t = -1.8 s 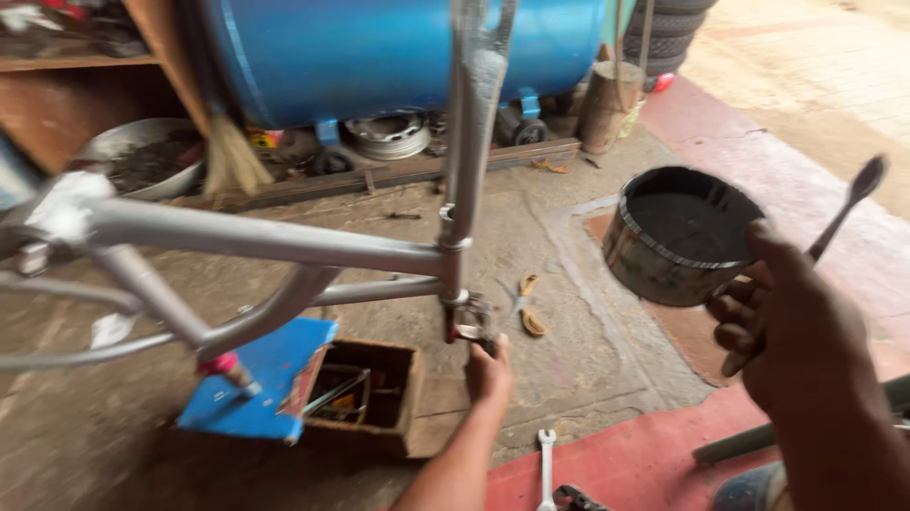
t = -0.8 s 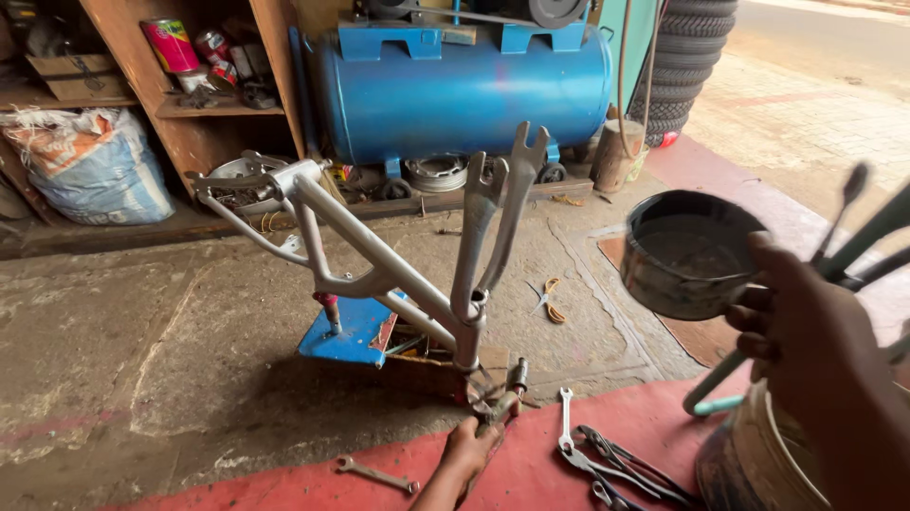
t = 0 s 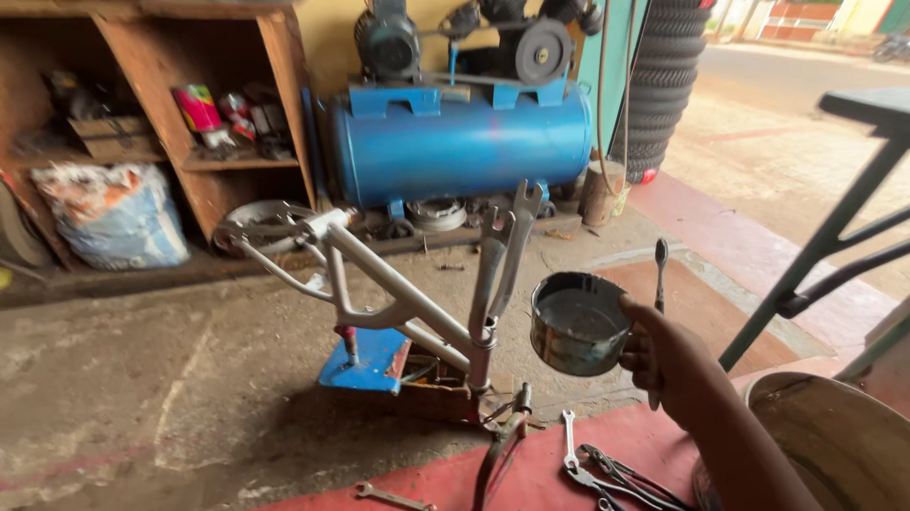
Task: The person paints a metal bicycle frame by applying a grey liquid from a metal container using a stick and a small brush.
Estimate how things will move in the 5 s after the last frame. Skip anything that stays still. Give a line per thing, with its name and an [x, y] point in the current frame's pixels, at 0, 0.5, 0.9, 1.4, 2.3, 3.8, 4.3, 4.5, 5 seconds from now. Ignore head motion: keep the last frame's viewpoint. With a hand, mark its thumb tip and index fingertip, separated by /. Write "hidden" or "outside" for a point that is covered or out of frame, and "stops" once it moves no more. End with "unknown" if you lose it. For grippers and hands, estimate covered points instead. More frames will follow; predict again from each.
round metal paint container: [580, 324] [576, 343] [526, 360] [452, 355] [437, 332] [296, 356] [302, 374] [295, 384] [279, 400]
small toothbrush: [660, 305] [663, 321] [606, 329] [520, 359] [539, 333] [451, 298] [441, 376] [425, 333] [413, 375]
left hand: [509, 420]/[502, 436] [497, 429]/[512, 440] [492, 350]/[502, 351] [452, 376]/[415, 323] [407, 326]/[404, 335] [242, 361]/[278, 359] [259, 378]/[277, 376] [254, 389]/[270, 388] [237, 404]/[253, 407]
right hand: [630, 301]/[627, 326] [631, 322]/[632, 361] [595, 331]/[581, 362] [543, 376]/[538, 354] [559, 350]/[559, 337] [461, 295]/[459, 281] [446, 357]/[449, 352] [435, 320]/[439, 310] [420, 359]/[429, 351]

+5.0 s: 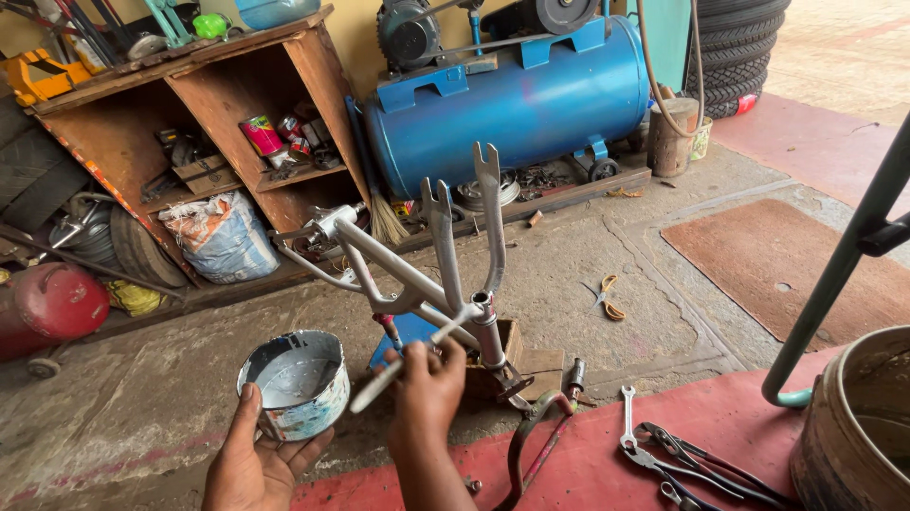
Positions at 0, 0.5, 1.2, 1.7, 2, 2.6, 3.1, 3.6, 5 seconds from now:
round metal paint container: [294, 385] [350, 374] [389, 375] [389, 377] [389, 374] [391, 375] [375, 383] [382, 387] [427, 400]
small toothbrush: [412, 358] [513, 339] [508, 338] [501, 348] [505, 351] [507, 339] [515, 264] [549, 186] [528, 213]
left hand: [248, 389]/[278, 391] [308, 377]/[331, 376] [354, 380]/[376, 381] [352, 381]/[380, 381] [354, 378]/[377, 381] [353, 374]/[378, 376] [337, 385]/[368, 380] [361, 373]/[370, 374] [394, 397]/[398, 400]
right hand: [416, 343]/[431, 334] [508, 351]/[515, 326] [501, 351]/[515, 328] [491, 352]/[503, 334] [501, 345]/[513, 325] [511, 324]/[510, 309] [508, 285]/[512, 268] [550, 191]/[545, 179] [535, 210]/[526, 213]

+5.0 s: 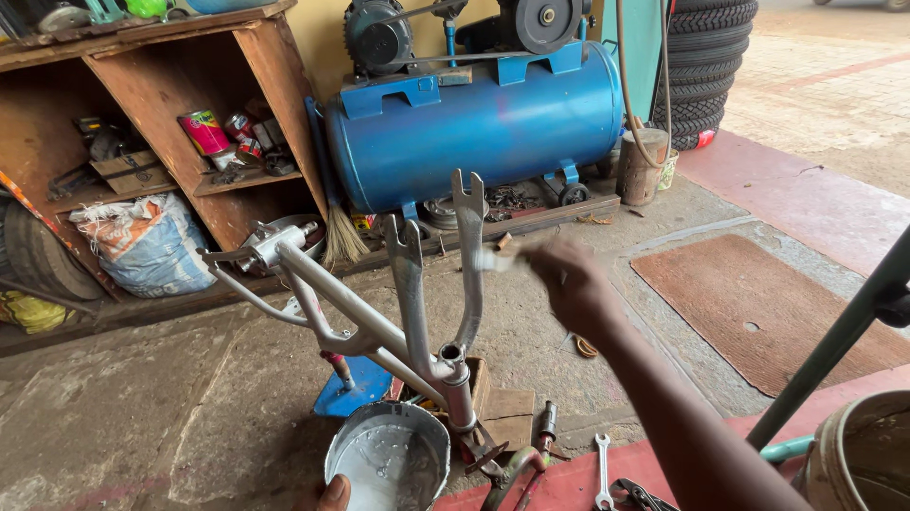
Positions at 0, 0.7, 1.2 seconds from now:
small toothbrush: [523, 261] [528, 346] [509, 424]
left hand: [348, 460]/[351, 458] [342, 472]/[356, 456] [326, 453]/[360, 438]
right hand: [532, 259]/[521, 261] [533, 358]/[521, 347] [510, 417]/[497, 386]

